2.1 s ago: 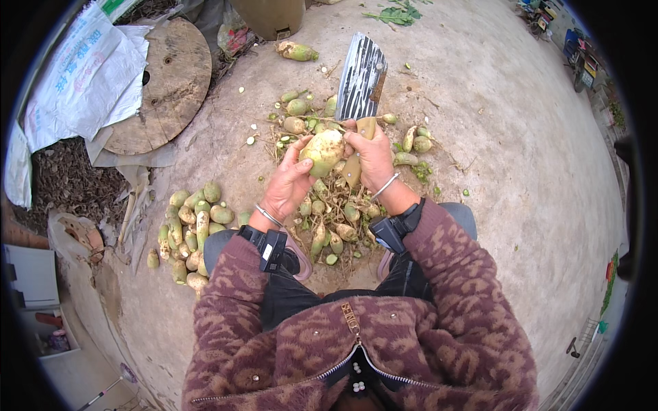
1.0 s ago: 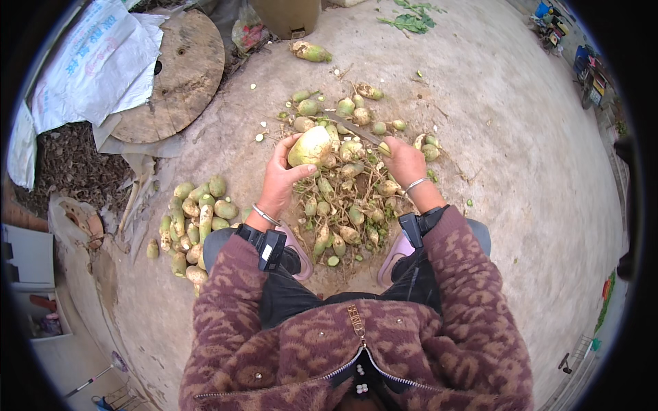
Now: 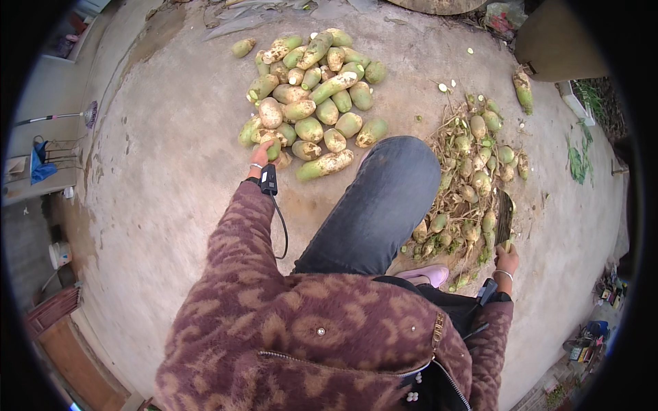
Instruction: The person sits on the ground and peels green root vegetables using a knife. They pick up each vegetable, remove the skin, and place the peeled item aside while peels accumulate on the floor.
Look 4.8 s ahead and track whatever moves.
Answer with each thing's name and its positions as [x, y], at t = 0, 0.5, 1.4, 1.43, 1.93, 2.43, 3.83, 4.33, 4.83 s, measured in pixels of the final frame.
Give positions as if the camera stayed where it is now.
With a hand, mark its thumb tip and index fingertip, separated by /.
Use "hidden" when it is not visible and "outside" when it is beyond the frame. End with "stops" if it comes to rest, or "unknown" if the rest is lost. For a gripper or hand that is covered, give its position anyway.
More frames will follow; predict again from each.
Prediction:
cleaver with wooden handle: [505, 222] [547, 244] [493, 215] [492, 213] [506, 217] [536, 223] [528, 203] [498, 254] [548, 221]
plump pale green radish: [271, 147] [284, 131] hidden hidden hidden hidden hidden hidden hidden
oval green radish with muddy end: [489, 221] [489, 221] [489, 221] [489, 221] [493, 216] [519, 238] [523, 202] [555, 224] [542, 218]
left hand: [271, 139]/[271, 138] [283, 132]/[278, 131] [500, 169]/[496, 163] [498, 168]/[494, 163] [497, 182]/[496, 173] [497, 220]/[530, 218] [520, 205]/[525, 198] [541, 226]/[554, 197] [526, 231]/[551, 201]
right hand: [499, 245]/[501, 244] [526, 245]/[524, 245] [476, 226]/[482, 228] [475, 224]/[481, 225] [488, 218]/[491, 217] [522, 245]/[515, 236] [518, 241]/[525, 235] [495, 260]/[497, 255] [541, 224]/[530, 208]

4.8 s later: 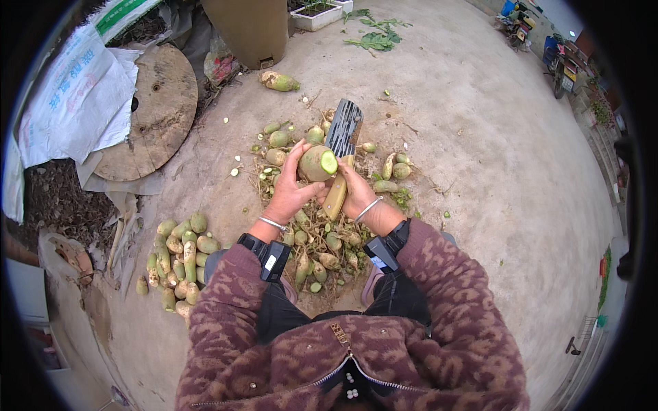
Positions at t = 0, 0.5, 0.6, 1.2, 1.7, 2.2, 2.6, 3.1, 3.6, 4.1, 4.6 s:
cleaver with wooden handle: [342, 142] [317, 130] [329, 122] [303, 154] [341, 171] [336, 108] [316, 114] [302, 150] [347, 141] [323, 149] [296, 172]
oval green radish with muddy end: [318, 163] [298, 159] [293, 160] [284, 166] [295, 174] [301, 157] [310, 166] [293, 171] [293, 170] [283, 164] [274, 161]
left hand: [326, 187]/[307, 143] [292, 159]/[297, 154] [284, 159]/[291, 154] [293, 167]/[286, 151] [278, 180]/[293, 156] [277, 154]/[298, 148] [309, 171]/[307, 157] [276, 163]/[296, 158] [270, 166]/[299, 158] [261, 163]/[288, 155] [285, 169]/[273, 152]
right hand: [338, 157]/[321, 163] [322, 174]/[323, 154] [337, 162]/[340, 151] [334, 179]/[336, 165] [364, 189]/[366, 185] [324, 158]/[328, 146] [315, 160]/[327, 142] [339, 175]/[339, 156] [358, 164]/[359, 151] [355, 173]/[354, 159] [342, 187]/[337, 171]

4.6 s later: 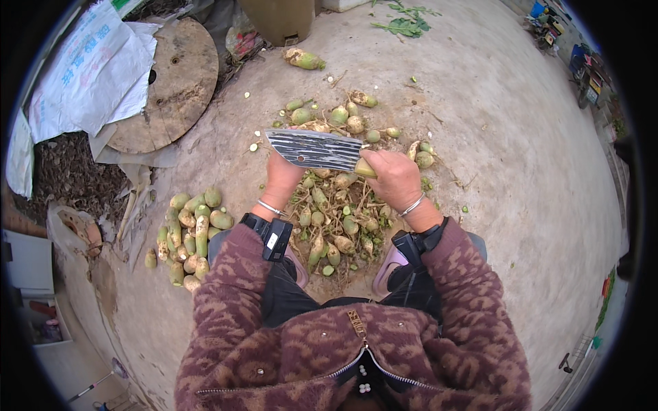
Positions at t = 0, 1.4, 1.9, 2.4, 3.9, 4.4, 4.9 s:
cleaver with wooden handle: [322, 152] [381, 151] [378, 166] [388, 170] [363, 113] [376, 84] [388, 71]
oval green radish with muddy end: [298, 139] [224, 164] [206, 296] [190, 277] hidden hidden hidden
large forked green radish: [344, 160] [344, 160] [344, 160] [344, 160] [348, 164] [328, 151] [332, 154]
left hand: [309, 148]/[298, 129] [226, 183]/[215, 154] [203, 293]/[207, 294] [196, 278]/[183, 275] [299, 176]/[287, 147] [335, 179]/[315, 127] [309, 147]/[330, 141]
right hand: [369, 172]/[365, 155] [398, 170]/[404, 169] [395, 185]/[399, 185] [404, 191]/[407, 191] [354, 145]/[356, 142] [360, 119]/[362, 116] [371, 113]/[366, 105]

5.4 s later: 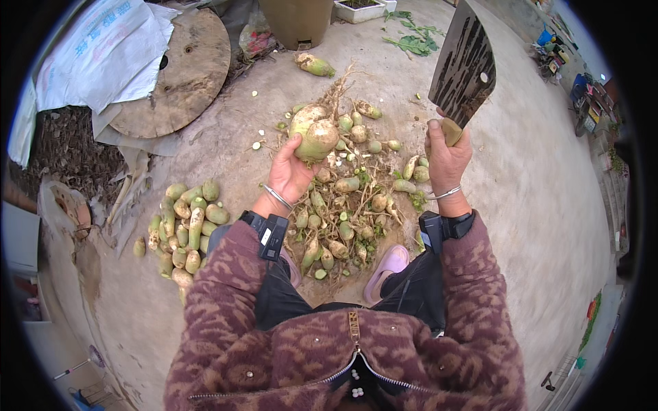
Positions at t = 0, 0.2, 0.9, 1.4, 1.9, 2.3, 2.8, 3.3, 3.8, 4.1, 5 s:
cleaver with wooden handle: [463, 77] [340, 125] [340, 144] [327, 144] [321, 135] [328, 142] [324, 161] [346, 128] [360, 103] [341, 121] [348, 109]
large forked green radish: [314, 134] [313, 132] [309, 132] [318, 136] [314, 138] [324, 148] [314, 139] [319, 142] stops
left hand: [297, 134]/[307, 127] [297, 133]/[308, 126] [295, 138]/[306, 129] [302, 142]/[313, 136] [304, 144]/[313, 136] [313, 150]/[321, 141] [295, 143]/[311, 141] [305, 144]/[311, 133] [310, 146]/[300, 127] [317, 148]/[310, 129] [324, 158]/[308, 126]
right hand: [429, 121]/[435, 111] [372, 157]/[377, 137] [381, 160]/[378, 147] [370, 161]/[369, 148] [357, 161]/[359, 146] [366, 162]/[366, 154] [362, 171]/[364, 159] [364, 157]/[371, 151] [369, 151]/[373, 139] [358, 152]/[363, 142] [370, 151]/[378, 134]

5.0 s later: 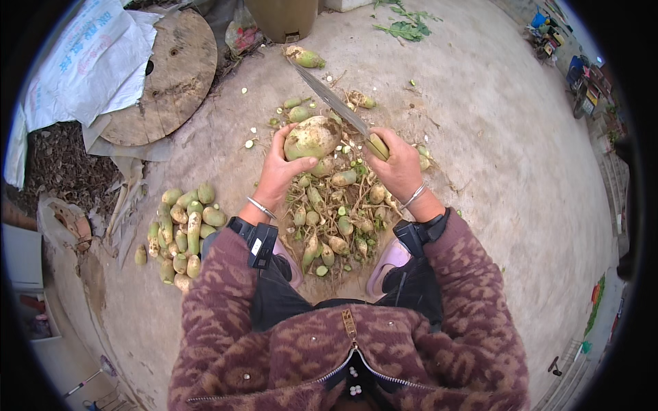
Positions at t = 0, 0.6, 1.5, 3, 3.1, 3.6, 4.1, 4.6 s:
cleaver with wooden handle: [339, 107] [376, 104] [324, 150] [368, 89] [357, 98] [322, 154] [327, 163] [379, 124]
large forked green radish: [311, 144] [334, 144] [319, 131] [340, 152] [331, 149] [316, 136] [318, 144] [315, 155]
left hand: [317, 160]/[299, 126] [331, 157]/[322, 131] [304, 150]/[308, 138] [329, 161]/[332, 136] [323, 160]/[321, 135] [313, 158]/[304, 131] [308, 163]/[297, 134] [307, 169]/[304, 132]
right hand: [365, 150]/[373, 131] [367, 130]/[365, 130] [370, 157]/[367, 143] [360, 130]/[359, 123] [373, 140]/[374, 127] [371, 163]/[370, 151] [372, 166]/[371, 155] [393, 154]/[397, 148]

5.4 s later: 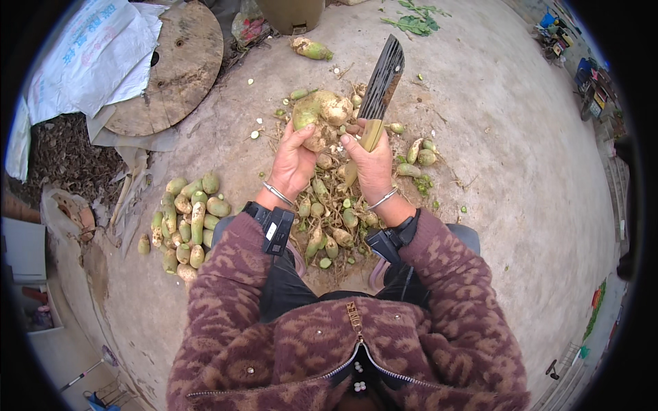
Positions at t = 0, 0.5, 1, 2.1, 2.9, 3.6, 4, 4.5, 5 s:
cleaver with wooden handle: [379, 92] [368, 83] [303, 128] [312, 139] [359, 136] [362, 143] [340, 137] [343, 142] [346, 145]
large forked green radish: [321, 119] [313, 118] [301, 106] [271, 104] [278, 107] [276, 116] [284, 119] [288, 122] [291, 124]
left hand: [313, 126]/[311, 108] [308, 125]/[303, 111] [284, 122]/[294, 115] [268, 119]/[268, 110] [259, 116]/[279, 106] [251, 121]/[287, 114] [259, 120]/[291, 118] [263, 121]/[293, 120] [262, 122]/[298, 123]
right hand: [343, 135]/[360, 121] [344, 128]/[355, 116] [346, 157]/[348, 136] [357, 169]/[352, 146] [379, 160]/[381, 143] [395, 166]/[394, 154] [379, 162]/[378, 146] [379, 165]/[377, 152] [380, 166]/[379, 152]

